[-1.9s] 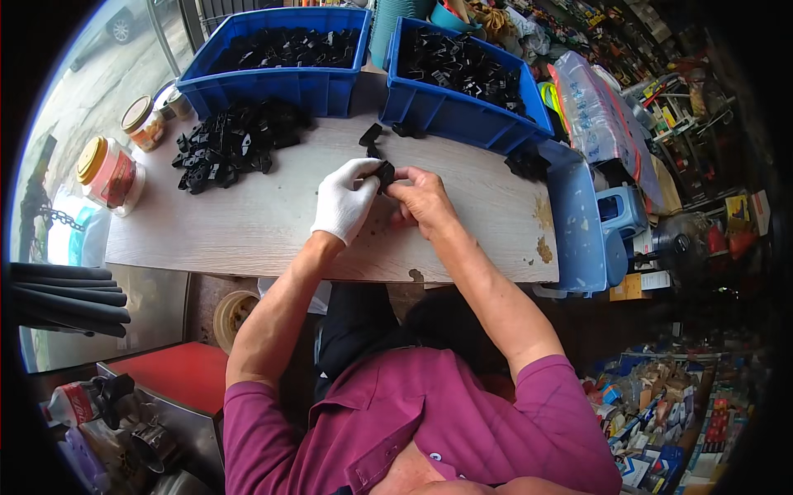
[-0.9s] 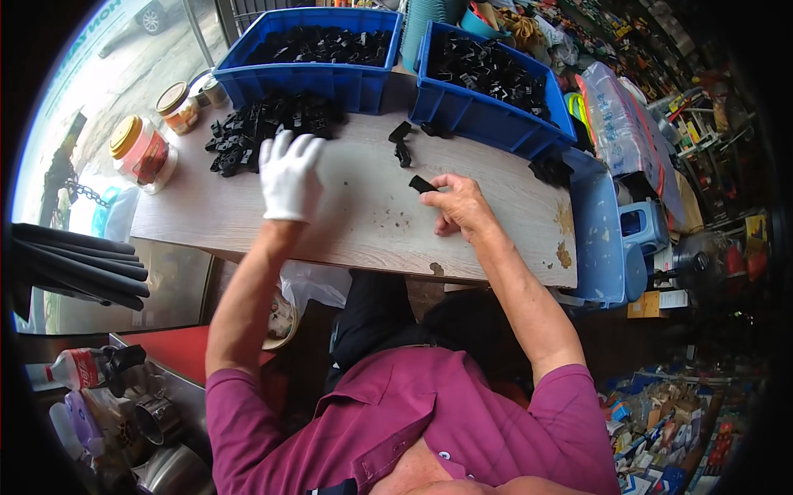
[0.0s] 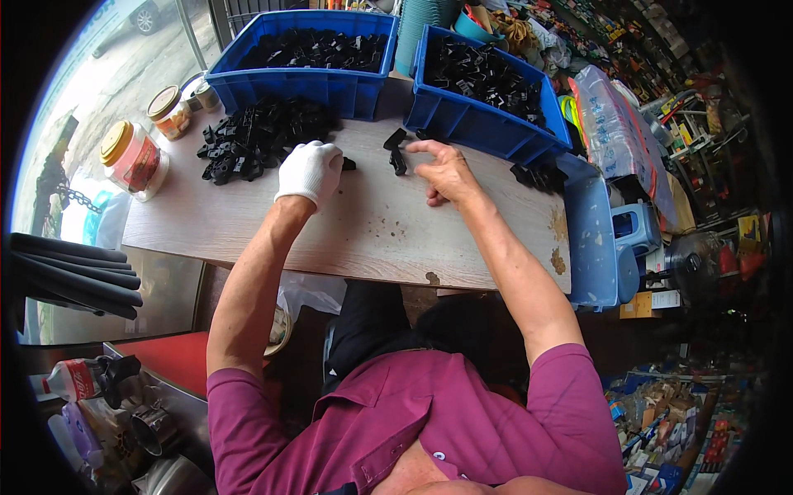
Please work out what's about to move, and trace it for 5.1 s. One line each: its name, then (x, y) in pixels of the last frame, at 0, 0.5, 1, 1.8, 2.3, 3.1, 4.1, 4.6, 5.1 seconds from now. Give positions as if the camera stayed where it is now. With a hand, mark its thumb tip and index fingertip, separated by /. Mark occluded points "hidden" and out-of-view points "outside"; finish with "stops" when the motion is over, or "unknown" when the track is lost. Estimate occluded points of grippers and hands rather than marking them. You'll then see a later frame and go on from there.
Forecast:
black plastic clip part: (398, 162) (384, 168) (379, 164) (384, 161) (403, 171) (402, 183) (525, 191) stops
black plastic clip part: (347, 165) (355, 161) (359, 171) (367, 163) (394, 175) hidden hidden hidden hidden
black plastic clip part: (395, 139) (395, 139) (395, 139) (395, 139) (395, 139) (395, 139) (395, 139) (401, 133) (406, 163)
black plastic clip part: hidden hidden hidden hidden hidden hidden (349, 156) (360, 160) (375, 166)
left hand: (336, 158)/(333, 158) (344, 166)/(337, 161) (348, 172)/(351, 162) (355, 173)/(358, 161) (379, 173)/(395, 164) (358, 166)/(364, 151) (341, 153)/(341, 152) (352, 166)/(358, 156) (369, 176)/(370, 159)
right hand: (420, 169)/(409, 150) (398, 167)/(399, 158) (389, 169)/(388, 157) (384, 175)/(391, 162) (392, 180)/(393, 169) (404, 195)/(409, 182) (417, 144)/(427, 151) (392, 144)/(407, 148) (408, 165)/(417, 162)

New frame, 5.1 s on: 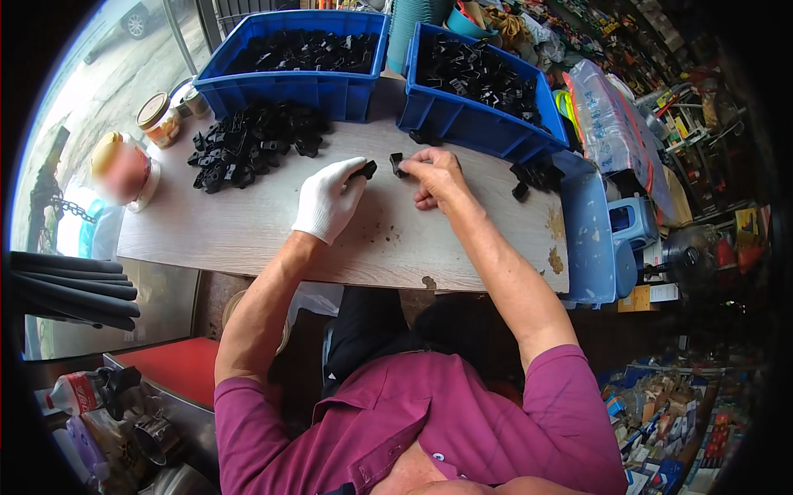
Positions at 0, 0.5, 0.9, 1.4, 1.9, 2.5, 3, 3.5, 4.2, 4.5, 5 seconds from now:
black plastic clip part: (398, 165) (409, 173) (409, 179) (417, 174) hidden hidden hidden hidden hidden hidden hidden
black plastic clip part: (367, 170) (399, 175) (400, 183) hidden hidden hidden hidden hidden hidden hidden hidden
black plastic clip part: (425, 137) (425, 137) (425, 137) (425, 137) (425, 137) (426, 137) (411, 160) (391, 173) (396, 176) (404, 177) (404, 174)
black plastic clip part: (307, 147) (307, 147) (307, 147) (317, 156) (327, 166) (337, 166) (341, 170) (358, 168) (387, 177) stops
left hand: (361, 180)/(361, 162) (386, 174)/(400, 162) (388, 186)/(403, 176) (322, 152)/(318, 135) (314, 163)/(327, 149) (330, 177)/(334, 164) (332, 177)/(335, 169) (353, 176)/(353, 160) (377, 182)/(385, 169) (382, 181)/(394, 171) (380, 176)/(391, 162)
right hand: (400, 166)/(409, 163) (398, 181)/(399, 175) (401, 190)/(398, 180) (414, 185)/(422, 177) (518, 167)/(524, 168) (422, 142)/(434, 130) (414, 163)/(422, 167) (402, 177)/(406, 169) (397, 187)/(392, 171) stops

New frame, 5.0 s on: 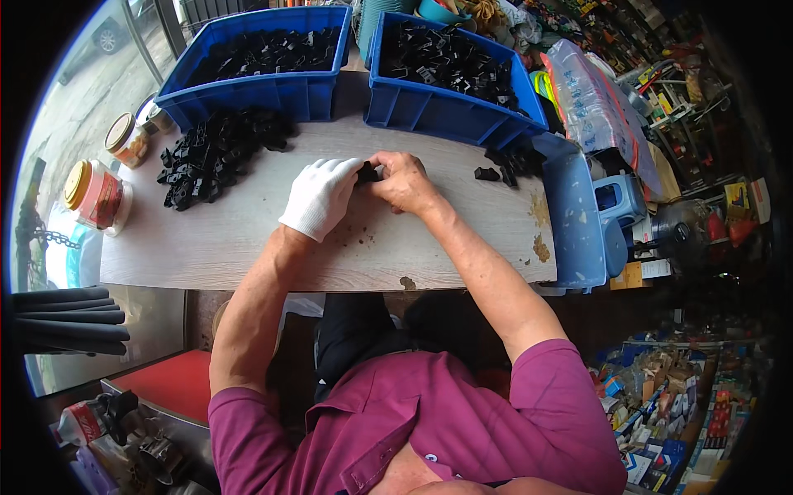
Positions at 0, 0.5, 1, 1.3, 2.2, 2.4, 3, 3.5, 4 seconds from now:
black plastic clip part: (373, 173) (374, 175) (378, 173) (476, 154) hidden hidden hidden hidden hidden
small bunch of black clips: (514, 162) (514, 162) (514, 162) (514, 162) (531, 146) (531, 137) hidden hidden hidden
left hand: (350, 176)/(361, 161) (352, 184)/(365, 174) (355, 192)/(360, 166) (352, 193)/(357, 174) (348, 188)/(352, 175) (346, 187)/(350, 174) (343, 181)/(347, 169) (336, 177)/(338, 164) (328, 179)/(329, 164)
right hand: (366, 183)/(366, 174) (369, 181)/(362, 169) (371, 181)/(377, 168) (463, 159)/(472, 160) (522, 150)/(533, 139) (524, 142)/(525, 131) (537, 157)/(538, 158) (510, 171)/(514, 169) (512, 165)/(513, 169)

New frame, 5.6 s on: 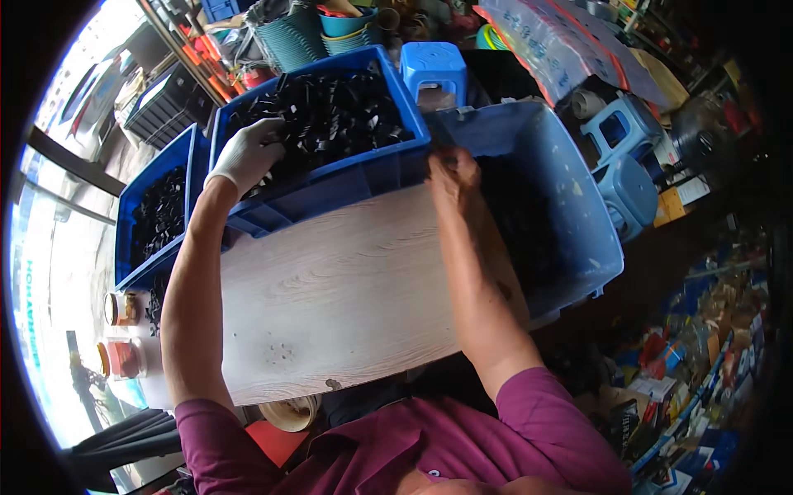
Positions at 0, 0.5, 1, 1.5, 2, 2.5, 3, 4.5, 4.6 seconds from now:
handful of black plastic parts: hidden hidden hidden hidden (315, 100) (328, 99) (316, 81) (319, 237) (319, 237)
left hand: (283, 143)/(284, 120) (313, 90)/(286, 74) (322, 111)/(310, 90) (323, 115)/(315, 90) (323, 114)/(324, 91) (329, 112)/(326, 94) (322, 89)/(312, 70) (297, 260)/(298, 242) (298, 262)/(297, 243)
right hand: (428, 149)/(435, 147) (440, 153)/(443, 154) (445, 153)/(448, 152) (446, 153)/(449, 150) (446, 153)/(449, 148) (450, 151)/(451, 150) (452, 151)/(455, 148) (442, 148)/(442, 146) (442, 148)/(442, 146)

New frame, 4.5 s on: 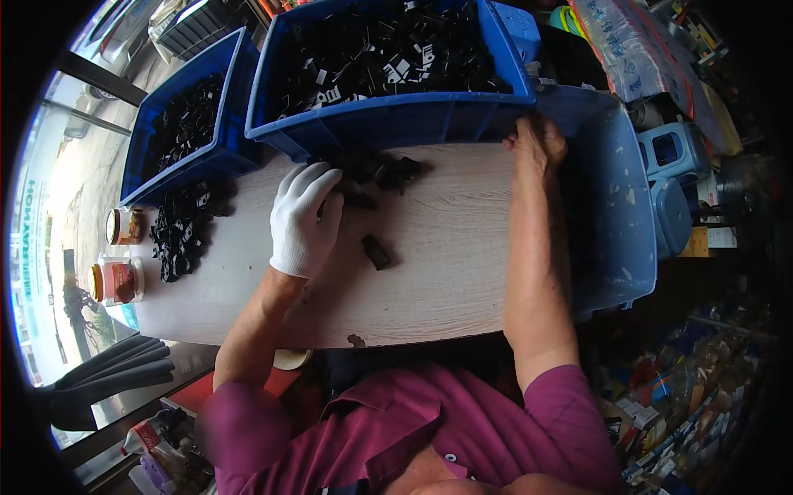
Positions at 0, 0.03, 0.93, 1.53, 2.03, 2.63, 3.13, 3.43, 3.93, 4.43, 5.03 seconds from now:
handful of black plastic parts: (369, 174) (369, 174) (381, 174) (342, 187) stops
black plastic clip part: hidden hidden hidden hidden hidden (415, 172) (410, 156) (418, 163) (420, 163) (419, 163) (427, 158)
thin black plastic scrap: hidden hidden hidden hidden hidden hidden hidden (401, 196) (405, 194) (256, 267) hidden
left hand: (338, 196)/(344, 176) (339, 198)/(343, 177) (384, 184)/(374, 186) (370, 170)/(371, 169) (373, 151)/(381, 152) (394, 160)/(402, 159) (375, 154)/(385, 147) (386, 192)/(385, 195) (389, 208)/(388, 203) (248, 279)/(245, 270) (245, 369)/(243, 367)
right hand: (519, 112)/(517, 111) (519, 112)/(518, 111) (520, 112)/(521, 112) (518, 110)/(520, 110) (512, 125)/(514, 136) (410, 182)/(405, 176) (413, 166)/(406, 152) (421, 153)/(418, 145) (424, 147)/(422, 147) (426, 145)/(420, 145) (435, 136)/(429, 133)

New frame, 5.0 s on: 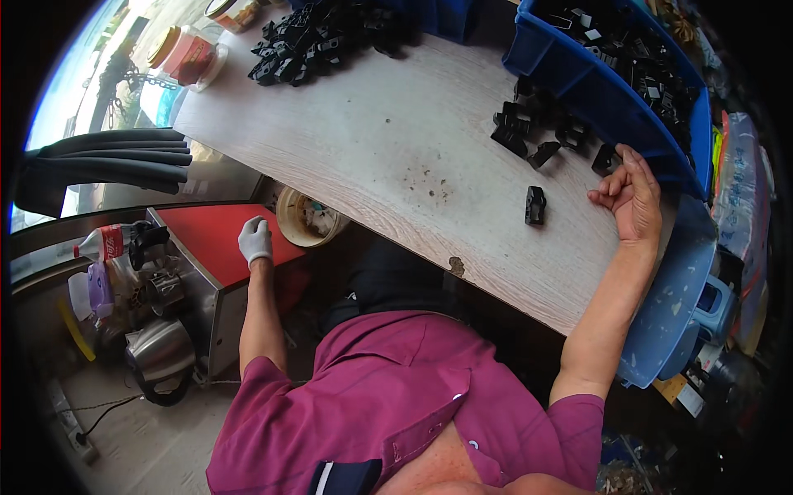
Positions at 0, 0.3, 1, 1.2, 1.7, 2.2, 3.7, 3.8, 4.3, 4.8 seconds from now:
left hand: (261, 218)/(259, 214) (265, 208)/(266, 205) (584, 49)/(592, 13) (606, 64)/(598, 32) (612, 66)/(594, 43) (608, 68)/(612, 42) (598, 69)/(594, 50) (599, 67)/(591, 49) (597, 60)/(593, 46) (599, 57)/(593, 47)
right hand: (628, 153)/(615, 143) (633, 156)/(621, 145) (612, 151)/(601, 146) (613, 152)/(601, 145) (618, 155)/(605, 154) (623, 153)/(609, 156) (626, 149)/(612, 153) stops

